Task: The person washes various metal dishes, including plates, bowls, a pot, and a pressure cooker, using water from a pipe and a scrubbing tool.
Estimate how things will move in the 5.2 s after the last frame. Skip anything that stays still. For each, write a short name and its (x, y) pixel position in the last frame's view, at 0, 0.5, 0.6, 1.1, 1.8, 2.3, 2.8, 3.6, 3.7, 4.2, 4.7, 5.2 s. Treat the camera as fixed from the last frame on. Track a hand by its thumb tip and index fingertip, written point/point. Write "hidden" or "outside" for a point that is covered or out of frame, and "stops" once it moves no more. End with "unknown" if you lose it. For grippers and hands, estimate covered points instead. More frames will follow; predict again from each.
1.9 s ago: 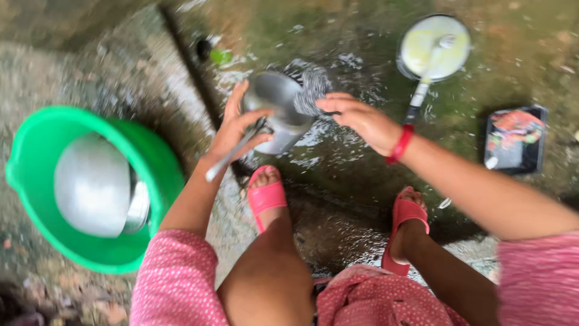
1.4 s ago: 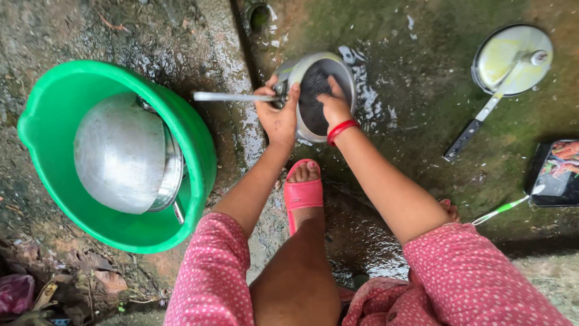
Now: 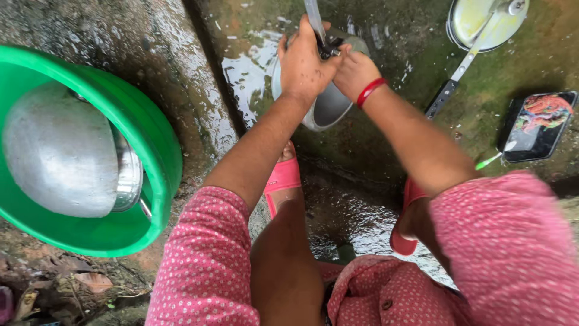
metal pressure cooker pot with long handle: (321, 81) (322, 68) (321, 74) (320, 70) (325, 67) (323, 87) (331, 87) (335, 85) (330, 83) (366, 46) (356, 55) (350, 59)
steel wool scrubber: hidden (309, 71) hidden hidden hidden (340, 42) (333, 57) (391, 60) (405, 60) (413, 64) (390, 39) (358, 91)
left hand: (345, 52)/(320, 23) (313, 34)/(285, 23) (312, 35)/(283, 26) (308, 34)/(280, 28) (336, 36)/(308, 17) (301, 51)/(310, 48) (311, 62)/(309, 61) (315, 64)/(310, 66) (304, 38)/(308, 63) outside/(312, 22) outside/(341, 1) outside
right hand: (332, 82)/(333, 72) (320, 55)/(332, 49) (310, 44)/(315, 41) (299, 64)/(299, 57) (317, 93)/(313, 83) (343, 56)/(349, 46) (341, 62)/(350, 51) (390, 45)/(396, 39) (407, 45)/(410, 41) (416, 54)/(423, 45) (370, 51)/(382, 40) (354, 85)/(364, 77)

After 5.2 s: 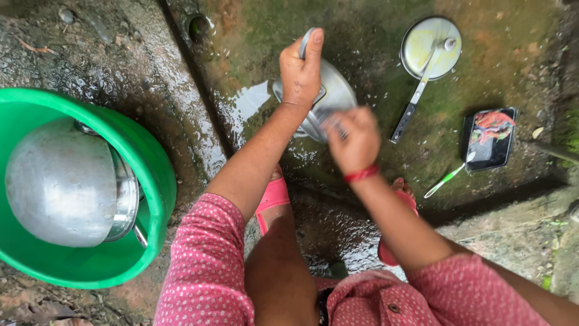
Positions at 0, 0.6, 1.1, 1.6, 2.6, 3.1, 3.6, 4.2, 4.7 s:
metal pressure cooker pot with long handle: (324, 100) (315, 102) (316, 97) (315, 102) (307, 92) (331, 88) (335, 97) (365, 72) (375, 81)
steel wool scrubber: (333, 125) (335, 103) (352, 102) (333, 106) (333, 110) (364, 67) (380, 98) (388, 86) (429, 45)
left hand: (320, 34)/(318, 56) (341, 48)/(337, 59) (362, 71)/(345, 84) (351, 64)/(335, 76) (274, 18)/(273, 52) (345, 15)/(335, 29) (337, 46)/(325, 48) (339, 30)/(323, 35) (366, 33)/(357, 37)
right hand: (329, 120)/(337, 113) (332, 106)/(337, 98) (342, 103)/(347, 92) (329, 109)/(331, 97) (330, 127)/(329, 115) (355, 62)/(362, 56) (381, 85)/(385, 79) (376, 98)/(383, 89) (412, 46)/(422, 44)

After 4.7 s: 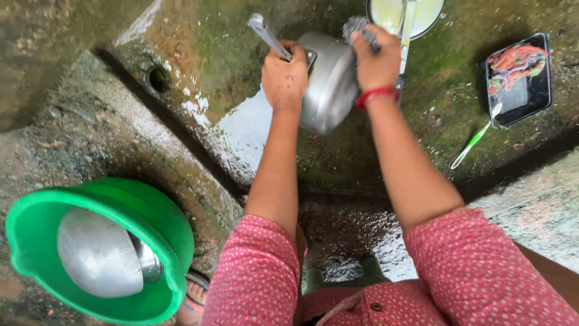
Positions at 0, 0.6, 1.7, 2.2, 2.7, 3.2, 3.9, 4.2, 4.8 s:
metal pressure cooker pot with long handle: (324, 83) (321, 80) (329, 116) (332, 119) (317, 100) (320, 92) (320, 89) (298, 91) (272, 116)
steel wool scrubber: (359, 33) (337, 48) (342, 66) (354, 73) (374, 113) stops
red multicoloured dishcloth: (516, 66) (516, 66) (516, 66) (516, 66) (516, 66) (508, 57) (519, 48) (426, 39) (290, 102)
left hand: (292, 43)/(290, 46) (281, 43)/(281, 45) (302, 116)/(301, 104) (304, 123)/(303, 111) (274, 95)/(277, 93) (282, 86)/(285, 84) (285, 83)/(285, 82) (254, 86)/(260, 93) (252, 113)/(244, 111)
right hand: (349, 35)/(361, 27) (328, 58)/(339, 46) (336, 73)/(346, 67) (348, 73)/(355, 74) (473, 64)/(469, 62) (504, 65)/(512, 66) (527, 40)/(528, 30) (453, 41)/(438, 22) (285, 96)/(283, 90)

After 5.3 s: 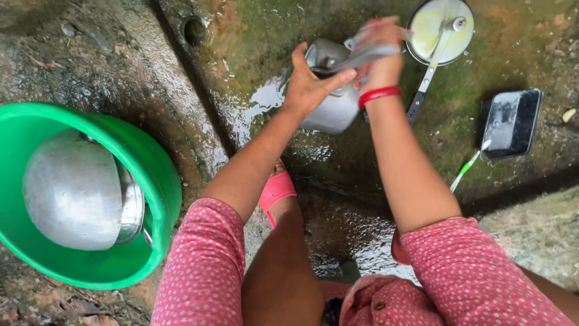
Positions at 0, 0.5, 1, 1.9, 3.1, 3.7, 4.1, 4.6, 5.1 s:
metal pressure cooker pot with long handle: (330, 89) (330, 63) (330, 73) (330, 74) (327, 74) (327, 73) (331, 73) stops
red multicoloured dishcloth: (373, 45) (332, 77) (363, 75) (370, 72) (341, 81) (363, 74) (366, 74) (356, 89) (374, 79)
left hand: (350, 72)/(305, 47) (302, 34)/(327, 46) (320, 54)/(329, 63) (331, 56)/(332, 66) (312, 61)/(322, 69) (327, 58)/(330, 68) (330, 56)/(331, 66) (318, 53)/(327, 67) (321, 47)/(329, 61)
right hand: (392, 15)/(373, 24) (320, 77)/(328, 70) (349, 62)/(354, 66) (345, 72)/(358, 72) (328, 78)/(337, 73) (344, 70)/(353, 71) (354, 68)/(363, 65) (347, 78)/(353, 80) (358, 72)/(368, 74)

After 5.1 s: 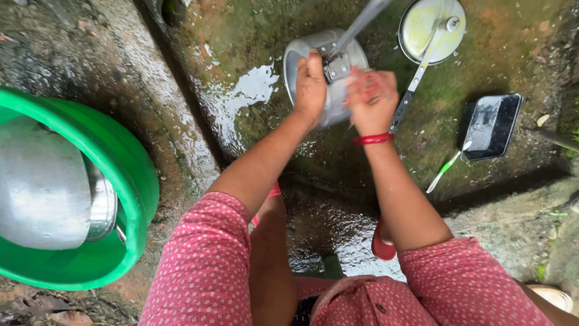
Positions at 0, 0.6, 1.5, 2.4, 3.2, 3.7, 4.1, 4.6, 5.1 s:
metal pressure cooker pot with long handle: (326, 77) (315, 95) (311, 80) (299, 83) (304, 79) (308, 80) (307, 82) (301, 81) (303, 76)
red multicoloured dishcloth: (367, 88) (370, 79) (352, 93) hidden hidden hidden hidden hidden hidden
left hand: (314, 53)/(321, 66) (288, 73)/(294, 65) (318, 47)/(314, 36) (320, 62)/(295, 36) (328, 52)/(301, 27) (319, 49)/(296, 26) (321, 53)/(296, 29) (322, 52)/(294, 31) (336, 60)/(310, 28)
right hand: (352, 80)/(361, 82) (361, 69)/(359, 71) (336, 90)/(343, 81) (293, 82)/(282, 74) (290, 93)/(285, 80) (275, 74)/(266, 73) (264, 80)/(261, 74) (284, 81)/(286, 74) (291, 113)/(284, 97)

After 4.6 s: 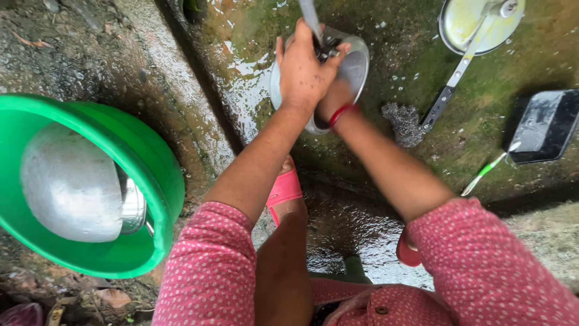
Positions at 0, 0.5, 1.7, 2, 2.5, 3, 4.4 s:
metal pressure cooker pot with long handle: (322, 80) (325, 75) (347, 78) (354, 79) (355, 84) (358, 77) (344, 91)
left hand: (347, 49)/(317, 27) (361, 58)/(334, 23) (355, 67)/(335, 27) (375, 88)/(372, 42) (377, 88)/(373, 47) (385, 83)/(376, 48) (344, 96)/(325, 81)
right hand: (307, 77)/(310, 69) (312, 112)/(305, 95) (323, 111)/(337, 79) (345, 114)/(336, 107) (343, 69)/(342, 52) (335, 82)/(337, 64) (438, 80)/(418, 89)

